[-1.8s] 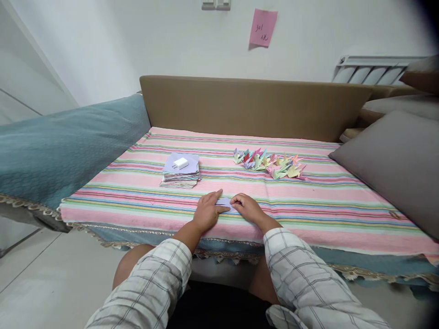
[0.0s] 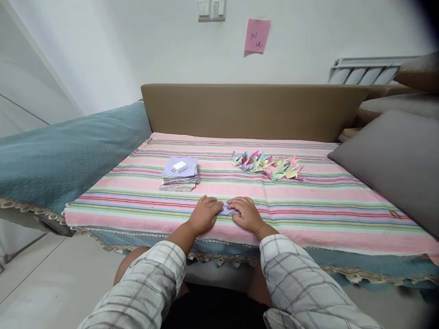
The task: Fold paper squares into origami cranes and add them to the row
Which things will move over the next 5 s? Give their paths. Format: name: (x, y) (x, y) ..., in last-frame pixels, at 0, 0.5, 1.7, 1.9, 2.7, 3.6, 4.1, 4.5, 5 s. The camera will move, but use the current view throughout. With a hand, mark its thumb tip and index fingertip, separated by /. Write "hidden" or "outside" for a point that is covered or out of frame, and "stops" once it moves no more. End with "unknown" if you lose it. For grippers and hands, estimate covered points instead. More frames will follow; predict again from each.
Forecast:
left hand: (214, 215)/(224, 212) (225, 215)/(225, 213) (224, 210)/(221, 214) (224, 210)/(221, 214) (223, 211)/(221, 215) (219, 212)/(224, 210) (221, 215)/(227, 215) (218, 214)/(224, 215) (223, 217)/(225, 212)

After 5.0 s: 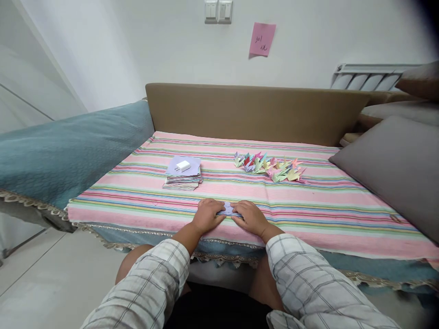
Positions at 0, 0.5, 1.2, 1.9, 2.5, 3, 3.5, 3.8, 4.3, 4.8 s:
left hand: (225, 217)/(227, 212) (219, 204)/(221, 203) (226, 219)/(231, 206) (229, 220)/(232, 206) (228, 209)/(228, 208) (227, 204)/(223, 208) (226, 205)/(223, 205) (226, 205)/(222, 204) (220, 204)/(223, 203) (223, 207)/(228, 206)
right hand: (232, 218)/(232, 214) (229, 208)/(229, 208) (228, 204)/(232, 202) (238, 207)/(233, 206) (232, 207)/(233, 209) (234, 204)/(236, 208) (234, 206)/(235, 206) (236, 208)/(230, 208) (240, 208)/(233, 210) (242, 208)/(234, 203)

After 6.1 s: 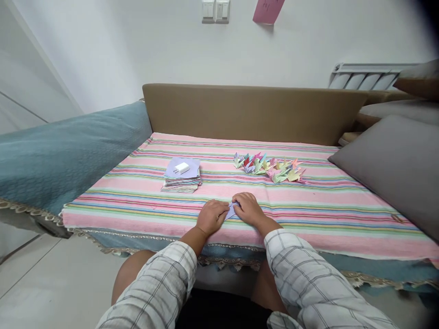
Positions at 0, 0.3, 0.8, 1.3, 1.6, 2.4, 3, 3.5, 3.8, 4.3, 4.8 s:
right hand: (236, 205)/(233, 203) (239, 207)/(237, 207) (236, 217)/(234, 214) (235, 217)/(234, 214) (234, 216)/(233, 215) (236, 215)/(237, 215) (236, 211)/(239, 215) (237, 211)/(238, 210) (246, 211)/(238, 212) (248, 216)/(239, 215) (238, 222)/(230, 212)

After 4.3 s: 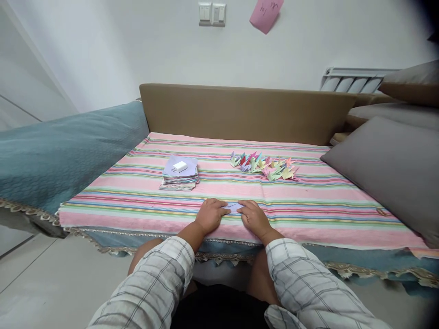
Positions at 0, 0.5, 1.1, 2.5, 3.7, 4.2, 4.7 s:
lavender origami paper being folded: (233, 208) (226, 208) (228, 209) (242, 186) (242, 185) (246, 185) (247, 185)
left hand: (225, 213)/(232, 212) (221, 214)/(229, 214) (226, 203)/(226, 205) (245, 182)/(240, 187) (246, 185)/(243, 188) (246, 185)/(247, 187) (246, 184)/(248, 188)
right hand: (244, 212)/(235, 212) (235, 218)/(227, 210) (232, 212)/(226, 210) (244, 185)/(244, 185) (245, 187)/(245, 187) (246, 185)/(247, 185) (250, 186)/(249, 185)

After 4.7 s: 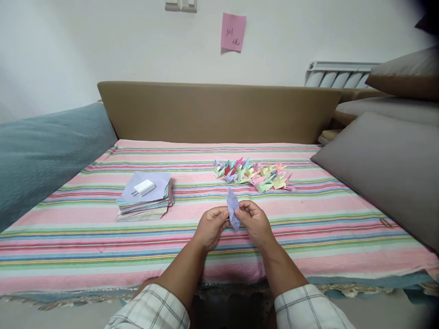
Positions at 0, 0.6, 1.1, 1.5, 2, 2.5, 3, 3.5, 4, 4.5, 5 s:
lavender origami paper being folded: (233, 209) (234, 209) (234, 213) (234, 214) (234, 214) (231, 214) (231, 214) (232, 214) (229, 212) (235, 216) (232, 219)
left hand: (231, 212)/(234, 213) (232, 213)/(234, 213) (229, 212)/(233, 214) (230, 212)/(232, 217) (229, 212)/(228, 216) (232, 213)/(230, 214) (232, 212)/(229, 214) (234, 215)/(229, 216) (232, 212)/(226, 216) (233, 216)/(229, 217) (233, 214)/(228, 212)

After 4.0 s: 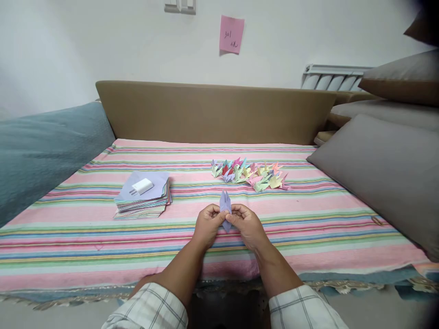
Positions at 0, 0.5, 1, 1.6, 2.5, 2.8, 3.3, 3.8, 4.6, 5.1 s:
lavender origami paper being folded: (226, 211) (231, 215) (229, 217) (229, 219) (228, 222) stops
right hand: (228, 215)/(227, 209) (233, 211)/(232, 210) (230, 212)/(230, 211) (231, 216)/(230, 214) (229, 219)/(230, 217) (229, 222)/(230, 219) (225, 224)/(228, 219) (222, 225)/(226, 222) stops

